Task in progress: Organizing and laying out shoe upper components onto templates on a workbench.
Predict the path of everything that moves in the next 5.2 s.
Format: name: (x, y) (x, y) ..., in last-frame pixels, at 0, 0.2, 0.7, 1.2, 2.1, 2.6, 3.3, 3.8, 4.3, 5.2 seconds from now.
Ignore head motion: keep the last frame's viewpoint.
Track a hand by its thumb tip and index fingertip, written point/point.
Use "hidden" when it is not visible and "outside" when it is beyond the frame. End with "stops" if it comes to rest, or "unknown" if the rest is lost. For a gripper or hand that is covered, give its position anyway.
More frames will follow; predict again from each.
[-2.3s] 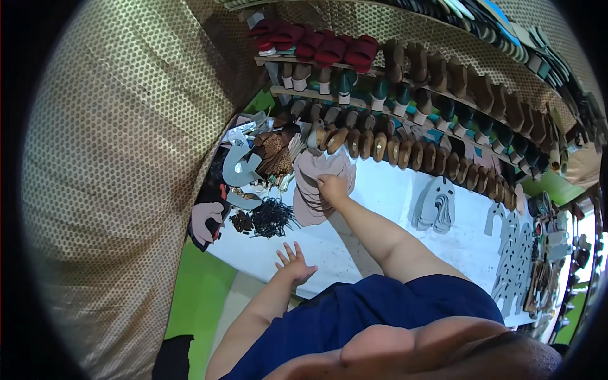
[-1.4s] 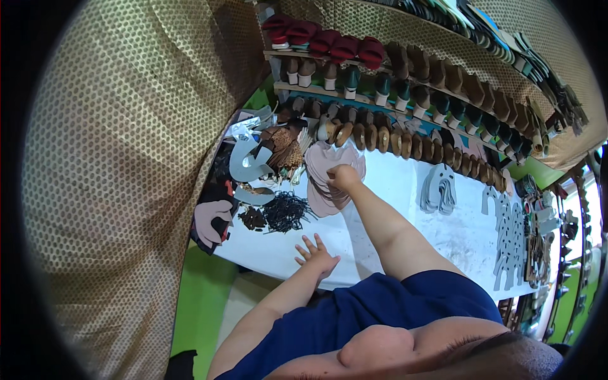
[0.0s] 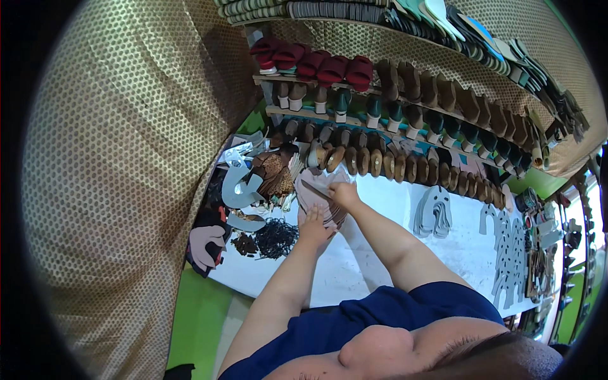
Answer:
pink U-shaped shoe upper piece: (321, 183) (347, 157) (351, 178) (350, 272) (361, 274) stops
thin black strip: hidden hidden hidden hidden hidden (263, 254) (323, 293) (337, 291) (396, 271) (361, 274)
left hand: (335, 227)/(319, 202) (333, 230)/(319, 203) (317, 242)/(309, 216) (290, 283)/(277, 262) (259, 259)/(258, 251) (254, 262)/(254, 260) (309, 279)/(308, 276) (338, 283)/(336, 276) (315, 264)/(309, 253) unknown
right hand: (329, 189)/(330, 188) (361, 149)/(361, 150) (364, 186)/(356, 181) (365, 281)/(360, 277) (376, 290)/(371, 278) unknown

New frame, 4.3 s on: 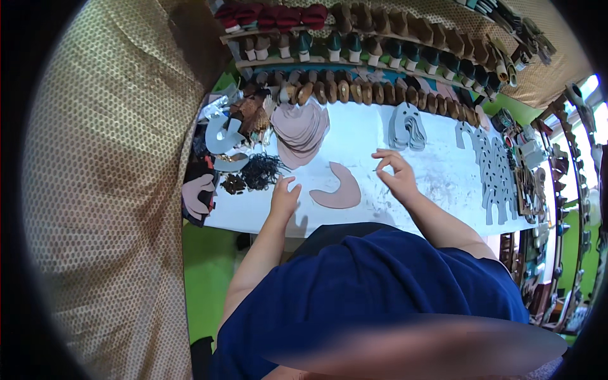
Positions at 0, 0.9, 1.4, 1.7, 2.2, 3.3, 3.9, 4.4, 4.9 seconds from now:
thin black strip: (374, 172) (348, 194) (347, 194) (347, 193) (347, 194) (341, 193) (340, 196) stops
right hand: (377, 174)/(378, 173) (318, 197)/(319, 196) (318, 198)/(318, 196) (317, 198)/(318, 197) (317, 197)/(317, 195) (366, 198)/(365, 196) (367, 202)/(367, 203) (364, 203)/(365, 200) (363, 208)/(365, 204)

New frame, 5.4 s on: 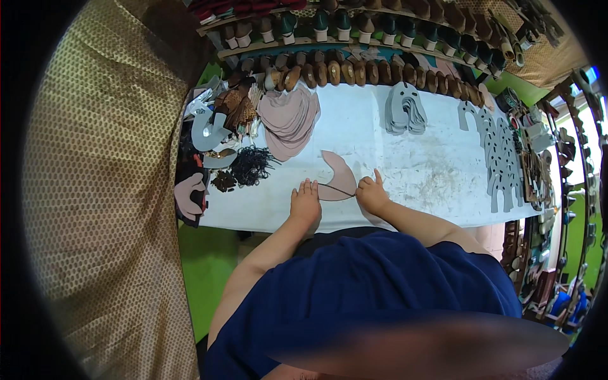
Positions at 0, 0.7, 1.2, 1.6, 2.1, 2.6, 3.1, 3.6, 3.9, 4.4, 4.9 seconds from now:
pink U-shaped shoe upper piece: (342, 185) (342, 185) (342, 185) (342, 185) (342, 185) (342, 185) (342, 185) (342, 185) (342, 185) (341, 188) (335, 196)
right hand: (360, 195)/(361, 195) (357, 200)/(359, 196) (362, 196)/(364, 195) (366, 197)/(368, 197) (371, 197)/(372, 197) (365, 196)/(366, 196) (366, 197)/(368, 197) (365, 170)/(365, 170) (359, 162)/(358, 162) (357, 197)/(356, 195) (348, 208)/(348, 206)

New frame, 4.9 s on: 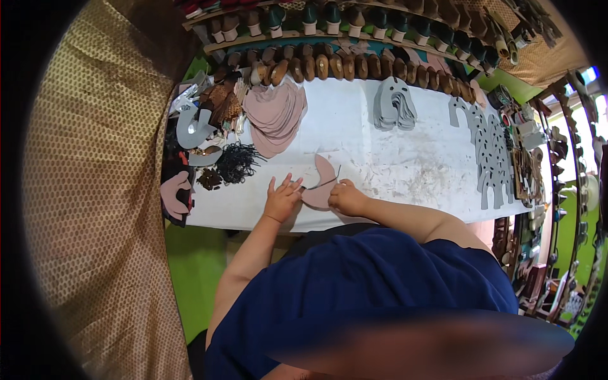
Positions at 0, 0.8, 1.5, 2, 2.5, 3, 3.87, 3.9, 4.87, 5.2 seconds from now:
pink U-shaped shoe upper piece: (322, 194) (323, 199) (323, 199) (318, 200) (303, 208) (305, 207) (305, 207) (305, 207) (303, 208) (291, 208)
thin black strip: (322, 184) (318, 186) (316, 186) (309, 191) (302, 195) (309, 191) (308, 190) (308, 190) (301, 196) (293, 197)
left hand: (300, 199)/(300, 195) (318, 216)/(311, 189) (318, 213)/(311, 188) (294, 206)/(293, 201) (280, 196)/(280, 196) (311, 216)/(308, 189) (310, 214)/(308, 190) (310, 214)/(308, 190) (285, 197)/(278, 195) (278, 185)/(269, 178)
right hand: (336, 205)/(336, 203) (342, 170)/(342, 169) (337, 170)/(336, 169) (339, 209)/(336, 208) (313, 219)/(317, 217) (334, 179)/(332, 175) (320, 169)/(320, 166) (320, 169)/(320, 166) (325, 206)/(322, 204) (309, 210)/(308, 208)

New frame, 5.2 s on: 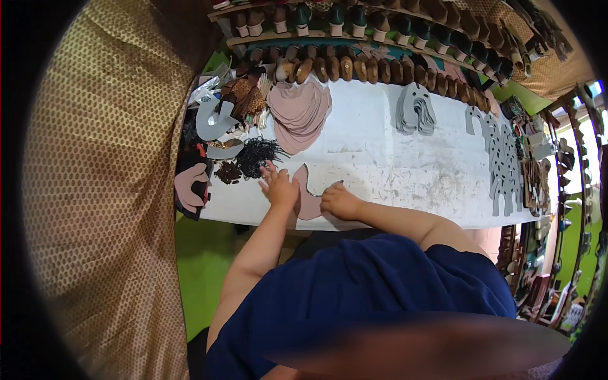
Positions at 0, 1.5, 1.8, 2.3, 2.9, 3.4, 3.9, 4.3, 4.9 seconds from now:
thin black strip: (314, 195) (308, 181) (308, 177) (314, 187) (315, 189) (310, 192) stops
left hand: (298, 182)/(289, 175) (328, 216)/(325, 192) (330, 209)/(328, 186) (331, 206)/(333, 186) (328, 205)/(331, 185) (283, 211)/(265, 187) unknown
right hand: (329, 209)/(328, 207) (340, 181)/(339, 177) (339, 182)/(339, 177) (341, 183)/(340, 177) (345, 179)/(347, 178) (342, 201)/(335, 179) (344, 197)/(344, 173) (318, 211)/(314, 185) (325, 208)/(325, 182)

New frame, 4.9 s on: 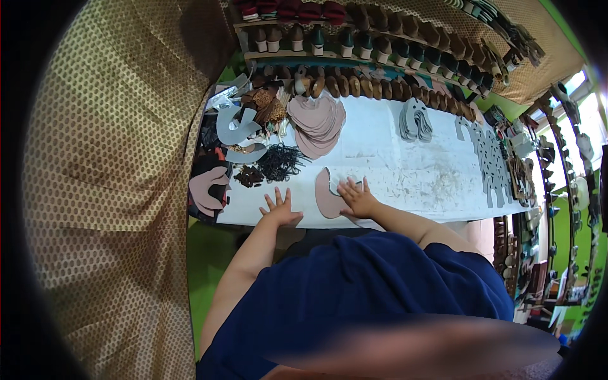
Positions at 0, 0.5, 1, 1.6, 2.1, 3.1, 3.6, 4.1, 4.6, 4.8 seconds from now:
pink U-shaped shoe upper piece: (329, 205) (329, 205) (329, 192) (370, 176) (372, 182) stops
thin black strip: (333, 193) (333, 193) (330, 183) (365, 170) (364, 176) stops
right hand: (342, 211)/(340, 187) (342, 211)/(339, 188) (342, 198)/(341, 193) (382, 174)/(375, 174) (361, 179)/(360, 158) (363, 181)/(370, 163) (361, 189)/(364, 167) (351, 192)/(345, 173) (371, 197)/(360, 182) (376, 195)/(365, 184)

